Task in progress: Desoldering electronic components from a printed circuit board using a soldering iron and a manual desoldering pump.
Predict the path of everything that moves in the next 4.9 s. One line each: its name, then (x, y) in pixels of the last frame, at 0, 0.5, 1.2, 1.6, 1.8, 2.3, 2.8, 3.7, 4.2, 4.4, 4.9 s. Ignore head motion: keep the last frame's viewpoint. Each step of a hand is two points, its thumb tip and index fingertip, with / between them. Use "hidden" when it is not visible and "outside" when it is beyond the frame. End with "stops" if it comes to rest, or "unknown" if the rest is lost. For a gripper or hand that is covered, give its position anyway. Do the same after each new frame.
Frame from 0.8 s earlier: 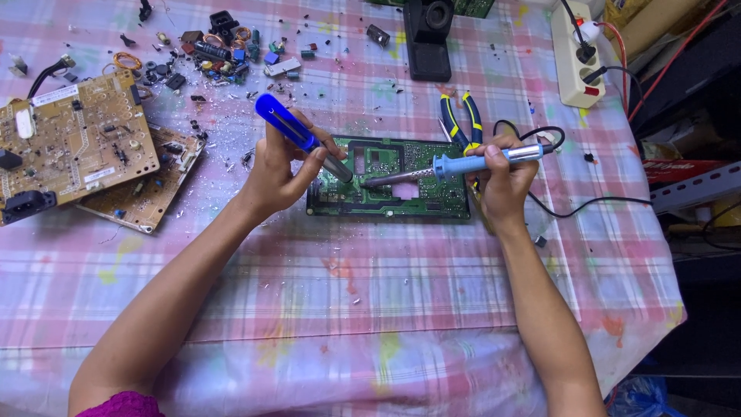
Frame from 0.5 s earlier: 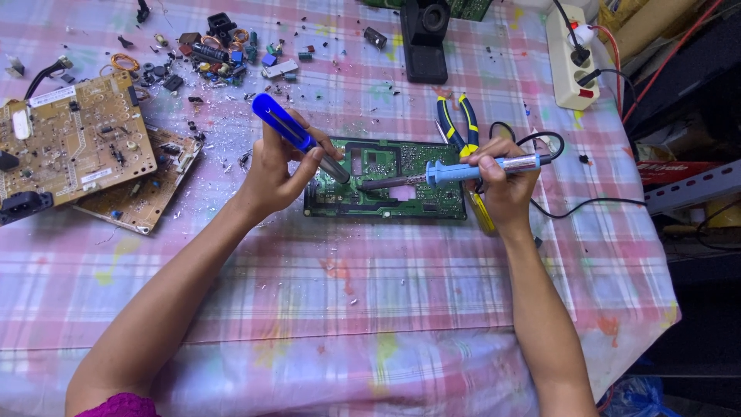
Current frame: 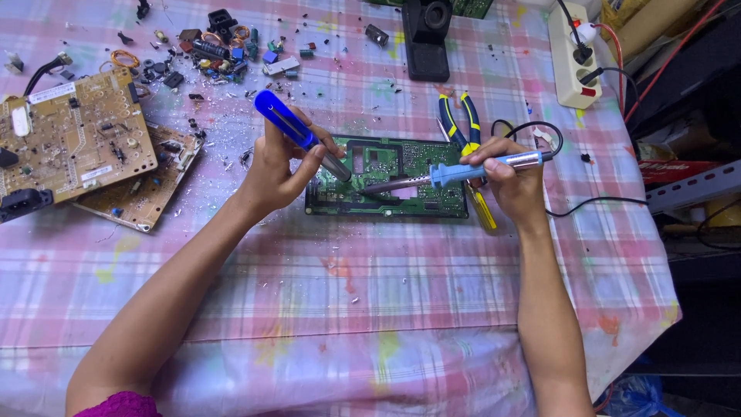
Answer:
light blue soldering iron: (455, 173) (455, 166) (458, 159) (458, 159) (456, 160) (455, 166) (454, 165) (452, 193) (456, 161) (450, 188) (435, 240)
left hand: (323, 146)/(310, 125) (322, 146)/(309, 124) (322, 145)/(309, 122) (322, 146)/(309, 124) (321, 146)/(308, 124) (323, 145)/(309, 122) (320, 142)/(306, 120) (315, 138)/(301, 116) stops
right hand: (486, 160)/(475, 164) (474, 153)/(475, 151) (484, 136)/(477, 145) (485, 137)/(478, 145) (483, 138)/(477, 147) (478, 146)/(476, 153) (473, 152)/(472, 154) (469, 190)/(472, 183) (472, 145)/(480, 148) (469, 181)/(468, 184) (435, 246)/(438, 245)

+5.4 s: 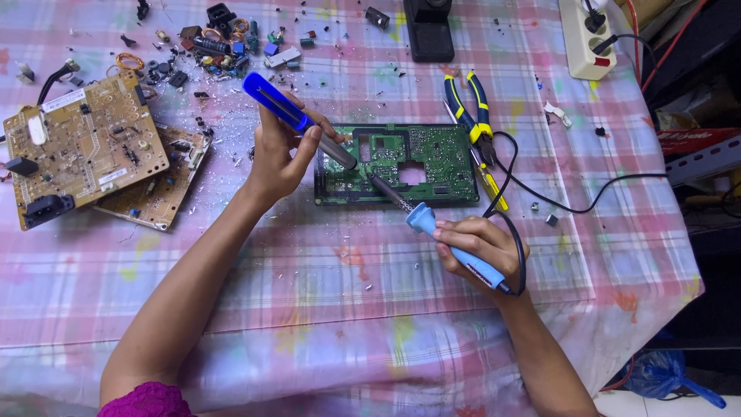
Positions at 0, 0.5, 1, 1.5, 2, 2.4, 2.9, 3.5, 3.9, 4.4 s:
blue and silver desoldering pump: (298, 119) (298, 118) (298, 119) (298, 119) (297, 118) (297, 118) (297, 118) (297, 117) (297, 118) (330, 141)
light blue soldering iron: (437, 228) (437, 226) (456, 196) (487, 118) (494, 131) (491, 135) stops
left hand: (317, 128)/(303, 108) (319, 127)/(304, 107) (319, 128)/(304, 107) (317, 127)/(302, 107) (316, 125)/(301, 106) (315, 126)/(300, 106) (314, 125)/(300, 106) (313, 125)/(299, 106) (313, 125)/(299, 105) (347, 148)/(338, 136)
right hand: (439, 241)/(439, 240) (439, 241)/(432, 238) (463, 203)/(464, 199) (514, 96)/(502, 109) (521, 110)/(508, 123) (518, 111)/(505, 124) (519, 112)/(508, 125) stops

